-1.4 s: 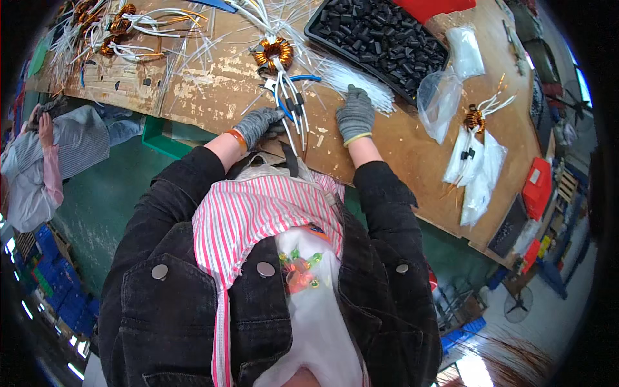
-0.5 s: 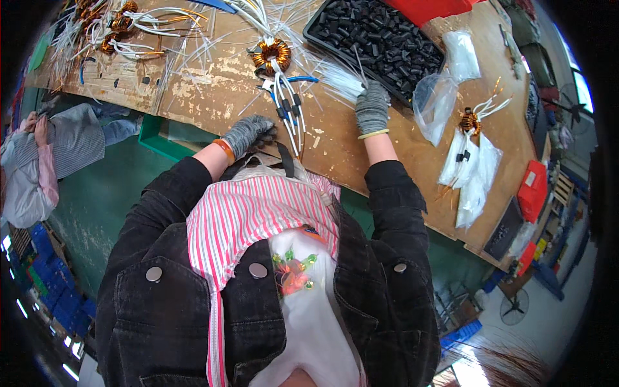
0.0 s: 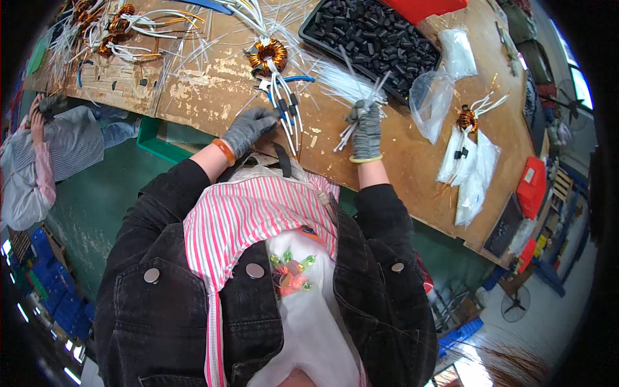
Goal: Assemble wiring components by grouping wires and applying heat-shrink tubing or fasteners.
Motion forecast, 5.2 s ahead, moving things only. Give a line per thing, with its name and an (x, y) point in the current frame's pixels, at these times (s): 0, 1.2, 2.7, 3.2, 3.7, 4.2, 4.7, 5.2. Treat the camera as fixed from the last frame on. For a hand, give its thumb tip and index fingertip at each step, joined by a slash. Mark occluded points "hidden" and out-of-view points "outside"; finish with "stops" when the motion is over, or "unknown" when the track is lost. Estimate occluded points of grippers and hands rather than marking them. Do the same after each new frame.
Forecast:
bunch of white zip ties: (360, 114) (367, 121) (347, 119) (332, 100) (289, 89) (288, 90) (286, 86) (277, 91)
left hand: (274, 118)/(277, 117) (257, 105)/(265, 106) (280, 117)/(280, 122) (277, 121)/(279, 122) (268, 114)/(267, 106) (270, 108)/(266, 103) (265, 107)/(262, 103) (263, 106)/(260, 102)
right hand: (359, 106)/(361, 103) (364, 114)/(362, 110) (337, 116)/(327, 119) (322, 100)/(314, 104) (283, 91)/(287, 96) (279, 94)/(285, 99) (276, 94)/(277, 87) (276, 101)/(278, 95)

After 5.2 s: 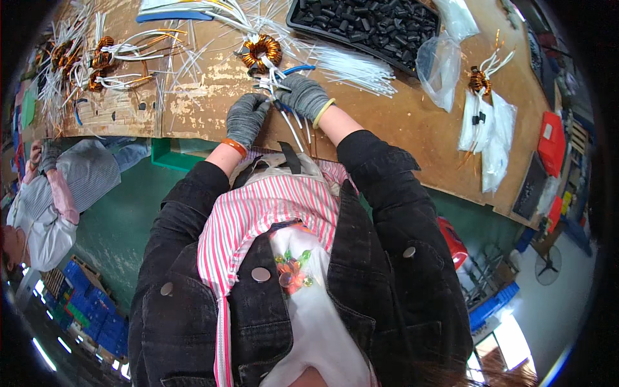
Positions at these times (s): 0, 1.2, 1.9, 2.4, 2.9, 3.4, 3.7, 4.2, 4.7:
bunch of white zip ties: (279, 85) (271, 100) (283, 101) (320, 99) (316, 91) (304, 91) (307, 90) (298, 93) (293, 91)
single white zip tie: hidden hidden hidden hidden (294, 114) (288, 112) (288, 109) (304, 99) (282, 110)
left hand: (267, 103)/(264, 100) (254, 107)/(255, 106) (244, 96)/(252, 93) (270, 129)/(267, 121) (276, 124)/(273, 118) (277, 123)/(274, 113) (279, 122)/(275, 113) (276, 118)/(272, 113) (275, 118)/(272, 113)
right hand: (280, 95)/(281, 88) (276, 100)/(271, 94) (278, 110)/(288, 103) (308, 89)/(298, 94) (299, 91)/(293, 101) (298, 95)/(301, 98) (299, 98)/(302, 107) (296, 102)/(292, 107) (286, 101)/(286, 94)

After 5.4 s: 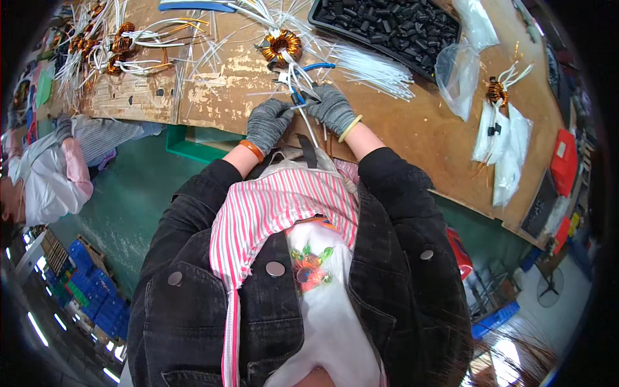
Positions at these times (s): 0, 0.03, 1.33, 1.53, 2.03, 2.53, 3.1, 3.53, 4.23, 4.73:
bunch of white zip ties: (308, 91) (307, 91) (289, 110) (290, 117) (341, 104) (335, 99) (326, 72) (324, 74) (316, 71) (308, 76)
single white zip tie: hidden hidden hidden hidden hidden (314, 97) (307, 87) (305, 90) (294, 78) (290, 79)
left hand: (290, 112)/(287, 108) (290, 112)/(287, 108) (271, 107)/(280, 105) (277, 113)/(281, 113) (299, 119)/(298, 108) (297, 105)/(293, 100) (298, 105)/(295, 82) (294, 93)/(289, 82) (294, 97)/(290, 89) (294, 96)/(289, 88)
right hand: (305, 106)/(309, 102) (305, 106)/(310, 102) (293, 110)/(295, 102) (293, 113)/(294, 104) (346, 74)/(332, 74) (328, 74)/(315, 85) (315, 75)/(320, 80) (311, 81)/(313, 87) (305, 78)/(304, 74) (307, 88)/(310, 83)

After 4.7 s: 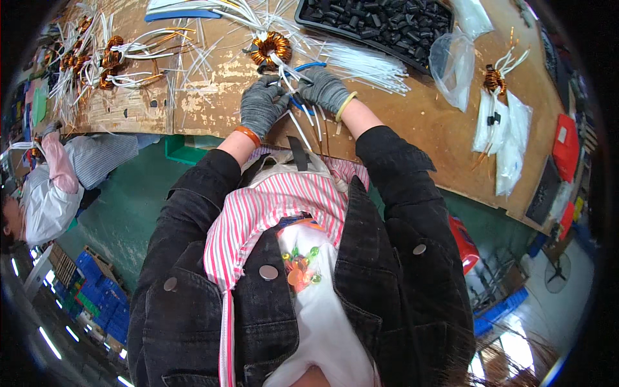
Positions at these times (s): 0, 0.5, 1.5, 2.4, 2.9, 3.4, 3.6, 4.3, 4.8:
bunch of white zip ties: (299, 77) (291, 80) (299, 78) (310, 88) (319, 89) (328, 102) (328, 83) (328, 84) (317, 88)
single white zip tie: hidden hidden hidden hidden hidden (311, 110) (300, 103) (284, 93) (276, 93)
left hand: (286, 98)/(281, 91) (287, 97)/(284, 90) (270, 94)/(275, 91) (270, 85)/(274, 83) (300, 138)/(300, 132) (299, 126)/(296, 119) (292, 118)/(289, 108) (293, 110)/(293, 102) (289, 111)/(287, 103)
right hand: (299, 89)/(301, 84) (292, 91)/(293, 83) (297, 89)/(298, 81) (301, 97)/(306, 95) (307, 94)/(307, 95) (326, 78)/(309, 85) (314, 86)/(308, 99) (313, 87)/(306, 96) (309, 97)/(306, 92)

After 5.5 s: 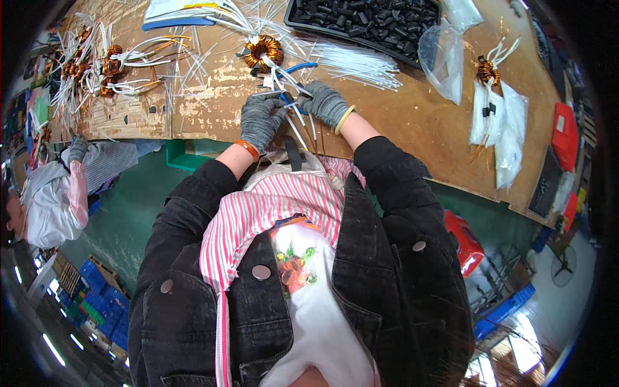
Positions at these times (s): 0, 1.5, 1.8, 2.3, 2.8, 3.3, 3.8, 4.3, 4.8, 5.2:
copper toroidal coil with white leads: (263, 55) (264, 55) (264, 55) (262, 54) (263, 55) (264, 56) (270, 53) (262, 49) (234, 75) (238, 71)
bunch of white zip ties: (303, 90) (300, 87) (302, 89) (299, 86) (290, 102) (284, 106) (319, 110) (345, 109) (298, 114) (290, 113)
left hand: (283, 111)/(282, 103) (281, 110)/(280, 104) (280, 111)/(279, 105) (286, 106)/(283, 100) (271, 112)/(272, 109) (277, 109)/(282, 109) (276, 53)/(266, 37) (273, 58)/(248, 34) (235, 69)/(230, 61) (232, 76)/(222, 69)
right hand: (300, 102)/(303, 97) (298, 100)/(303, 99) (298, 101)/(303, 100) (291, 99)/(289, 94) (294, 107)/(295, 100) (290, 107)/(291, 101) (315, 115)/(319, 112) (336, 112)/(340, 111) (294, 128)/(294, 126) (288, 127)/(288, 122)

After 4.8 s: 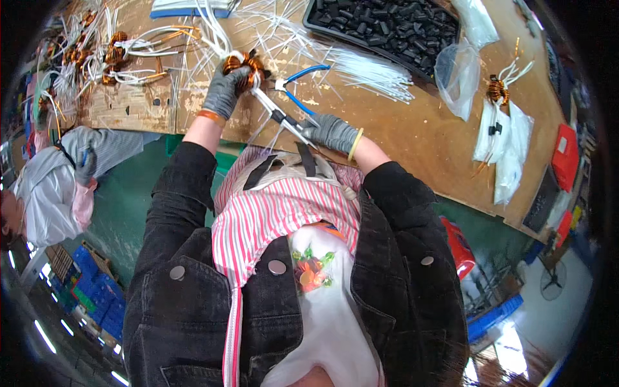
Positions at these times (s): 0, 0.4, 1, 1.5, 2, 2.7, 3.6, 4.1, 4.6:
bunch of white zip ties: (309, 120) (300, 117) (289, 108) (289, 101) (292, 100) (285, 103) (285, 87) (279, 91) (272, 95)
single white zip tie: hidden hidden hidden hidden hidden hidden (272, 111) (265, 112) (260, 112)
left hand: (248, 68)/(243, 57) (243, 74)/(233, 65) (269, 112)/(275, 115) (266, 112)/(271, 115) (265, 111)/(273, 115) (272, 122)/(270, 119) (265, 116)/(262, 112) (259, 119)/(255, 115) (258, 118)/(254, 115)
right hand: (304, 134)/(305, 132) (297, 131)/(298, 126) (286, 120)/(287, 113) (286, 112)/(291, 109) (285, 112)/(291, 109) (285, 68)/(271, 75) (275, 94)/(281, 98) (276, 102)/(273, 100) (267, 107)/(273, 104)

